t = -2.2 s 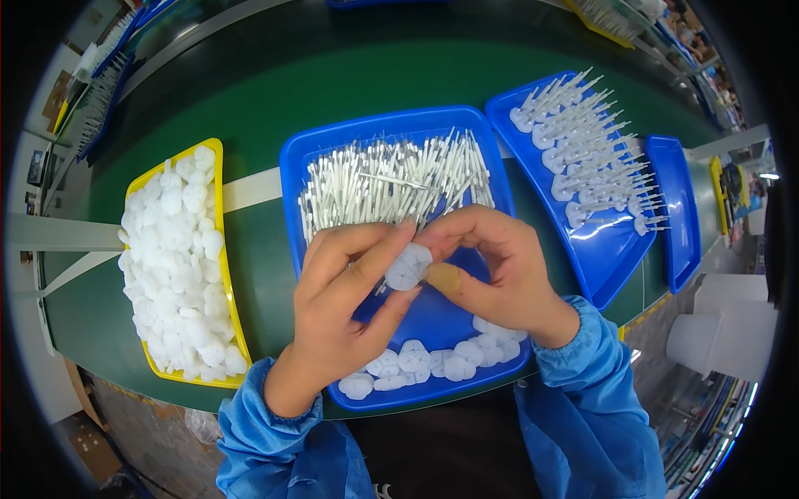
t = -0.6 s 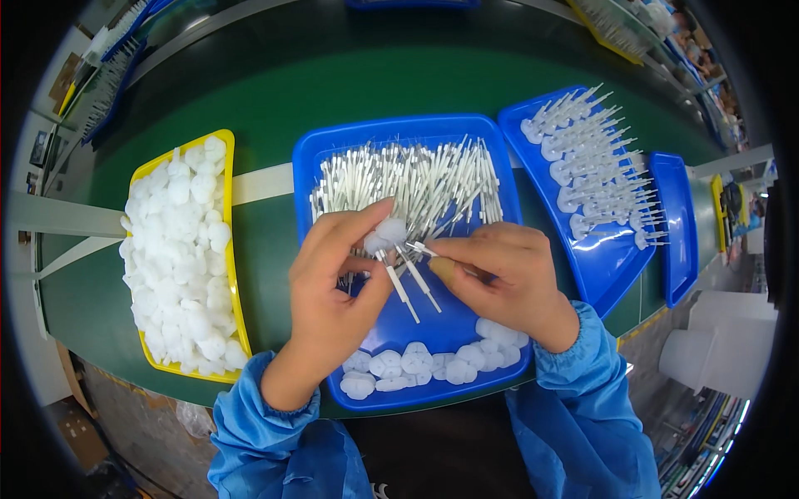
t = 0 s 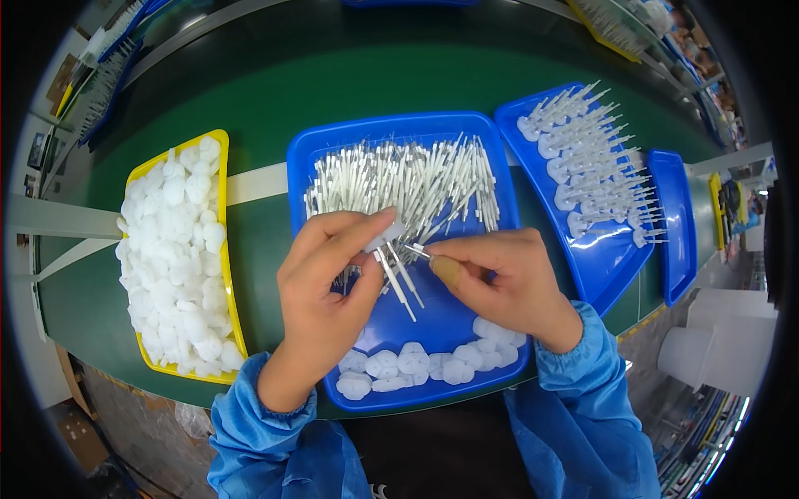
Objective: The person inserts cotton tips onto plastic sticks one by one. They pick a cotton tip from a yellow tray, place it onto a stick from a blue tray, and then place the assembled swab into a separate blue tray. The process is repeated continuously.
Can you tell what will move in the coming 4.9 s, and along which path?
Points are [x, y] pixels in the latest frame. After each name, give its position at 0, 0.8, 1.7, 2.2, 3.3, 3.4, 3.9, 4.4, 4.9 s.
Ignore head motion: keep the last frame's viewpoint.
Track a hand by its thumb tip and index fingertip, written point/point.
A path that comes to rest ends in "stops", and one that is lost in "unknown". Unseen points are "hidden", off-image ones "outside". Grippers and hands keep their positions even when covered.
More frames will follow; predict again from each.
white plastic disc with sticks: [383, 235] [403, 251] [408, 254] [421, 267] [440, 303] [447, 299] [441, 319] [434, 304] [430, 305]
thin white metal-tipped stick: [428, 254] [434, 253] [439, 256] hidden [440, 262] [477, 275] hidden hidden hidden
left hand: [370, 257]/[386, 212] [385, 271]/[406, 232] [412, 281]/[402, 231] [416, 296]/[428, 228] [402, 318]/[411, 248] [396, 322]/[397, 237] [418, 323]/[453, 283] [405, 305]/[415, 292] [383, 298]/[402, 273]
right hand: [437, 271]/[430, 251] [423, 272]/[429, 263] [434, 262]/[440, 246] [435, 274]/[434, 238] [456, 308]/[460, 284] [473, 300]/[471, 285] [482, 326]/[484, 310] [451, 311]/[446, 294] [444, 308]/[439, 293]

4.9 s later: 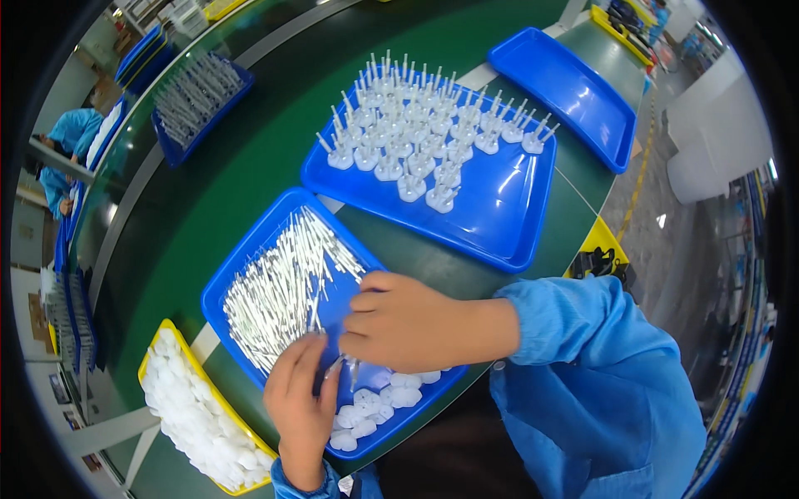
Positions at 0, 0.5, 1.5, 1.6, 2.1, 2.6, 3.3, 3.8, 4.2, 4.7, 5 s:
white plastic disc with sticks: [351, 358] [535, 170] [512, 155] stops
white plastic disc: hidden hidden [362, 408] [358, 407] [275, 325] [280, 331] [275, 318] [282, 321] [293, 326] [287, 324] [289, 336]
thin white metal-tipped stick: hidden hidden [334, 289] [356, 287] [320, 294] [305, 336] [313, 315] [321, 314] [302, 312] [302, 311] [305, 321]
left hand: [327, 366]/[321, 344] [333, 382]/[327, 367] [382, 407]/[373, 384] [375, 403]/[365, 383] [288, 327]/[269, 320] [295, 350]/[270, 304] [282, 331]/[263, 297] [292, 332]/[270, 303] [303, 334]/[277, 308] [306, 333]/[268, 302] [314, 337]/[274, 316]
right hand: [372, 349]/[357, 342] [536, 177]/[540, 169] [334, 283]/[331, 284] [354, 292]/[345, 290] [326, 301]/[307, 294] [307, 347]/[285, 339] [319, 320]/[295, 314] [314, 323]/[306, 313] [315, 314]/[307, 309] [320, 319]/[300, 314] [325, 333]/[286, 333]

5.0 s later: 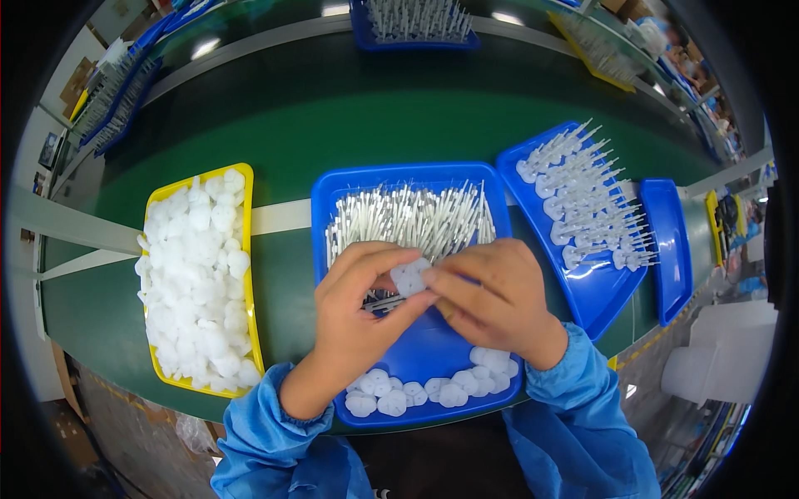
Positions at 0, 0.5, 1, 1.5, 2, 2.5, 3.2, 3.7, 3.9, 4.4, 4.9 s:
white plastic disc: [411, 277] [420, 278] [410, 273] [384, 260] [399, 263] [400, 262] [407, 276] [410, 268] [399, 274] [412, 279] [416, 283]
thin white metal-tipped stick: [432, 274] [427, 293] [422, 312] [423, 307] [424, 303] [426, 297] [436, 309] hidden hidden hidden hidden
thin white metal-tipped stick: hidden hidden [491, 281] [435, 267] [445, 280] [433, 269] [427, 273] [427, 267] hidden hidden hidden
left hand: [426, 293]/[415, 250] [433, 304]/[420, 252] [396, 278]/[410, 261] [383, 270]/[387, 233] [397, 280]/[404, 245] [399, 279]/[408, 243] [399, 293]/[412, 257] [408, 287]/[410, 246] [413, 297]/[402, 248] [421, 310]/[409, 247] [409, 303]/[417, 251]
right hand: [442, 296]/[426, 274] [446, 295]/[427, 271] [506, 302]/[497, 294] [440, 274]/[432, 262] [431, 287]/[429, 267] [427, 282]/[427, 267] [426, 283]/[438, 283] [426, 280]/[430, 271] [438, 294]/[434, 266] [439, 312]/[427, 270] [449, 325]/[440, 302]

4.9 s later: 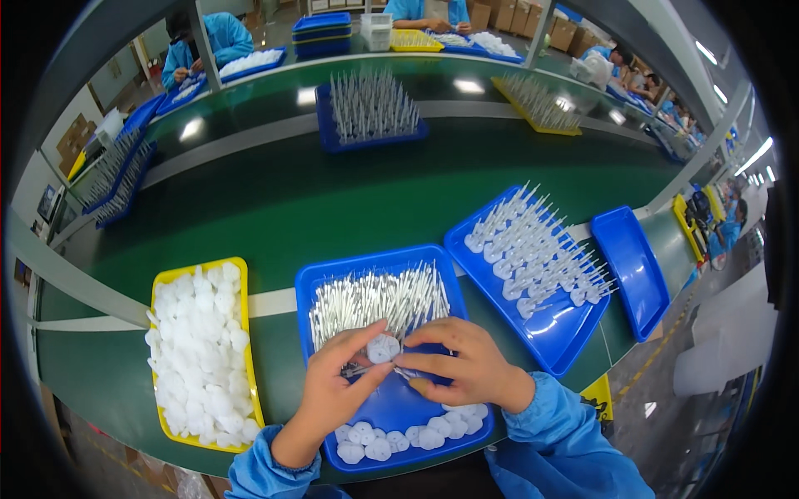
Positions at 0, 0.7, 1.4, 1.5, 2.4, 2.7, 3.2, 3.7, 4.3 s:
white plastic disc: [383, 348] [361, 333] [372, 349] [374, 349] [363, 336] [364, 334] [362, 333] [364, 335] [371, 339]
thin white metal-tipped stick: hidden [371, 360] [386, 380] [388, 382] [374, 372] [386, 366] [384, 364] [383, 367] [390, 372]
thin white metal-tipped stick: hidden [382, 349] [398, 379] [400, 381] [390, 369] [393, 360] [387, 361] [387, 363] [392, 369]
thin white metal-tipped stick: hidden [408, 320] [395, 352] [398, 348] [398, 340] [394, 340] [386, 341] [398, 348] [404, 346]
left hand: [381, 365]/[382, 323] [358, 352]/[364, 307] [365, 365]/[375, 329] [368, 366]/[370, 329] [363, 353]/[359, 314] [361, 353]/[360, 315] [360, 352]/[362, 317] [358, 352]/[365, 319] [359, 357]/[370, 326]
right hand: [415, 379]/[402, 360] [414, 329]/[416, 317] [391, 358]/[388, 344] [393, 358]/[388, 344] [405, 349]/[397, 334] [408, 350]/[397, 333] [406, 354]/[390, 337] [405, 357]/[397, 346] [396, 354]/[403, 347]

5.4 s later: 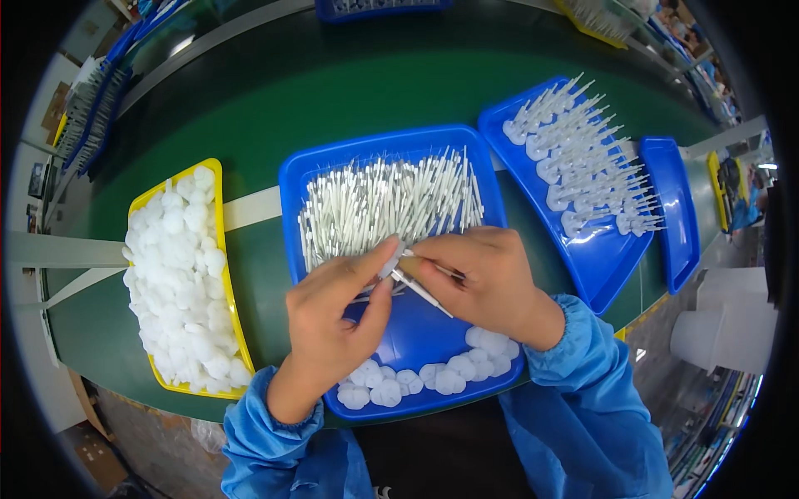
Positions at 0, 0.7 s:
right hand: [411, 270]/[417, 259] [427, 286]/[389, 274]

